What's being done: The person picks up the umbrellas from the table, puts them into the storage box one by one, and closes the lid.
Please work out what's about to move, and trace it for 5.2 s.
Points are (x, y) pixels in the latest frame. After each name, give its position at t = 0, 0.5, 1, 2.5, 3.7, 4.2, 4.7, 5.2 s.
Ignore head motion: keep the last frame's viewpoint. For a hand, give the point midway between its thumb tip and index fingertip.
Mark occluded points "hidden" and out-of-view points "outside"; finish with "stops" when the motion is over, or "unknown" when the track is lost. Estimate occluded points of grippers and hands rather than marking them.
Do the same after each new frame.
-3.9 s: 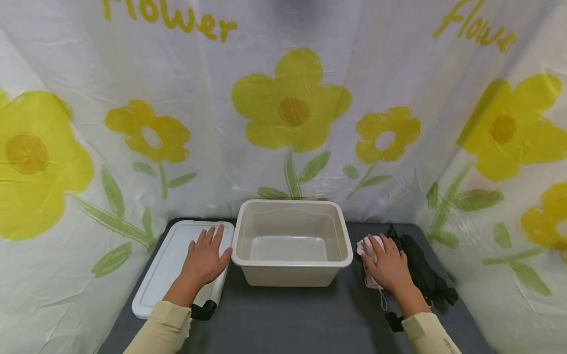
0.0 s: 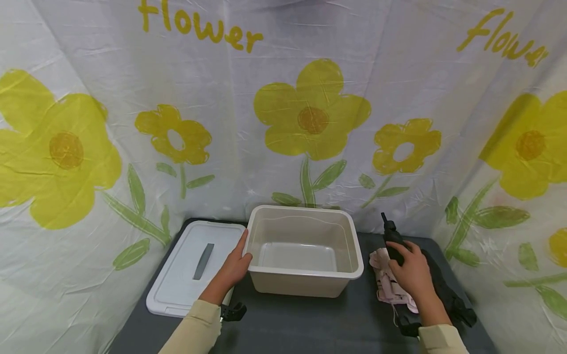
black folded umbrella: (399, 253) (388, 244) (376, 239) (332, 241) (314, 242) (309, 242) (305, 242) (300, 240)
right hand: (386, 250) (377, 244) (366, 239) (324, 238) (305, 239) (299, 237) (294, 237) (288, 235)

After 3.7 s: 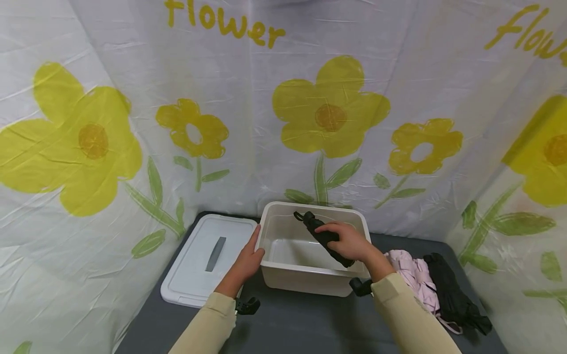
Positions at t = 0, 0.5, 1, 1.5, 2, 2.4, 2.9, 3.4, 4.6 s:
black folded umbrella: (328, 240) (322, 240) (318, 240) (313, 237) (309, 241) (305, 245) (300, 246) (292, 248) (279, 250)
right hand: (318, 237) (312, 235) (307, 234) (301, 233) (296, 233) (293, 236) (288, 241) (282, 242) (276, 240)

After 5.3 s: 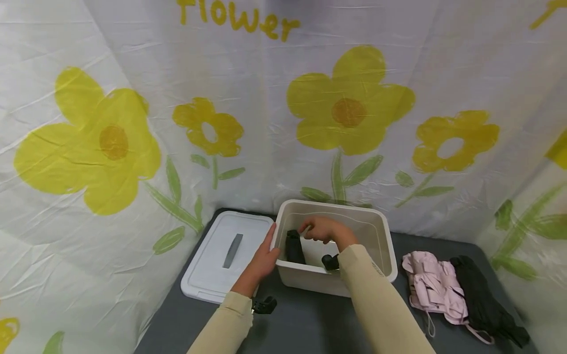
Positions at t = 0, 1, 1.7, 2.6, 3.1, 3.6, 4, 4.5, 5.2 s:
right hand: (297, 234) (318, 234) (341, 238) (370, 241) (388, 244) (399, 252) (405, 259) (410, 266) (411, 269)

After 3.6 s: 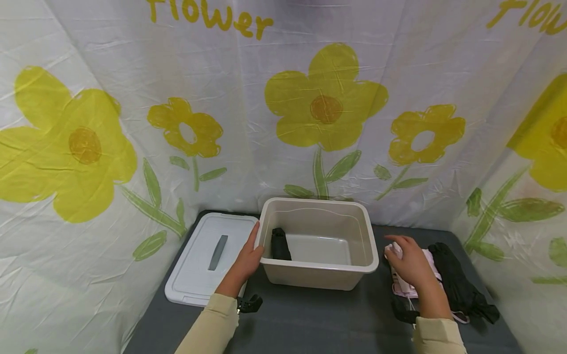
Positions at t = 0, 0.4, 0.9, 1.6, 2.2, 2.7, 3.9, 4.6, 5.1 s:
pink folded umbrella: (410, 265) (410, 265) (410, 265) (412, 266) (412, 266) (414, 265) (410, 237) (391, 225) (375, 218)
right hand: (379, 243) (385, 250) (391, 256) (392, 259) (394, 262) (395, 261) (391, 238) (373, 228) (358, 222)

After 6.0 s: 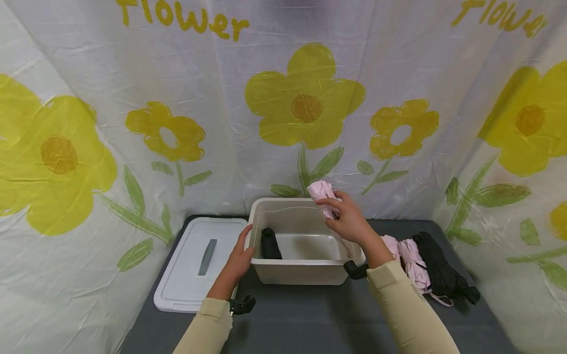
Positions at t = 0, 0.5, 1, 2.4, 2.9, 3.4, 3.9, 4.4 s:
pink folded umbrella: (330, 206) (317, 210) (311, 217) (304, 227) (303, 232) (299, 237) (295, 242) (288, 248)
right hand: (316, 211) (305, 214) (300, 221) (293, 229) (294, 233) (289, 238) (287, 240) (279, 234)

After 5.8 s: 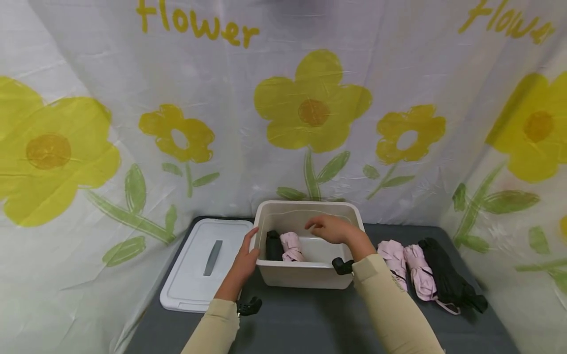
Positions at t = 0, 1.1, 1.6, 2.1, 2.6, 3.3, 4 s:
right hand: (304, 229) (362, 225) (379, 240) (380, 254) (383, 258) (379, 262) (379, 263)

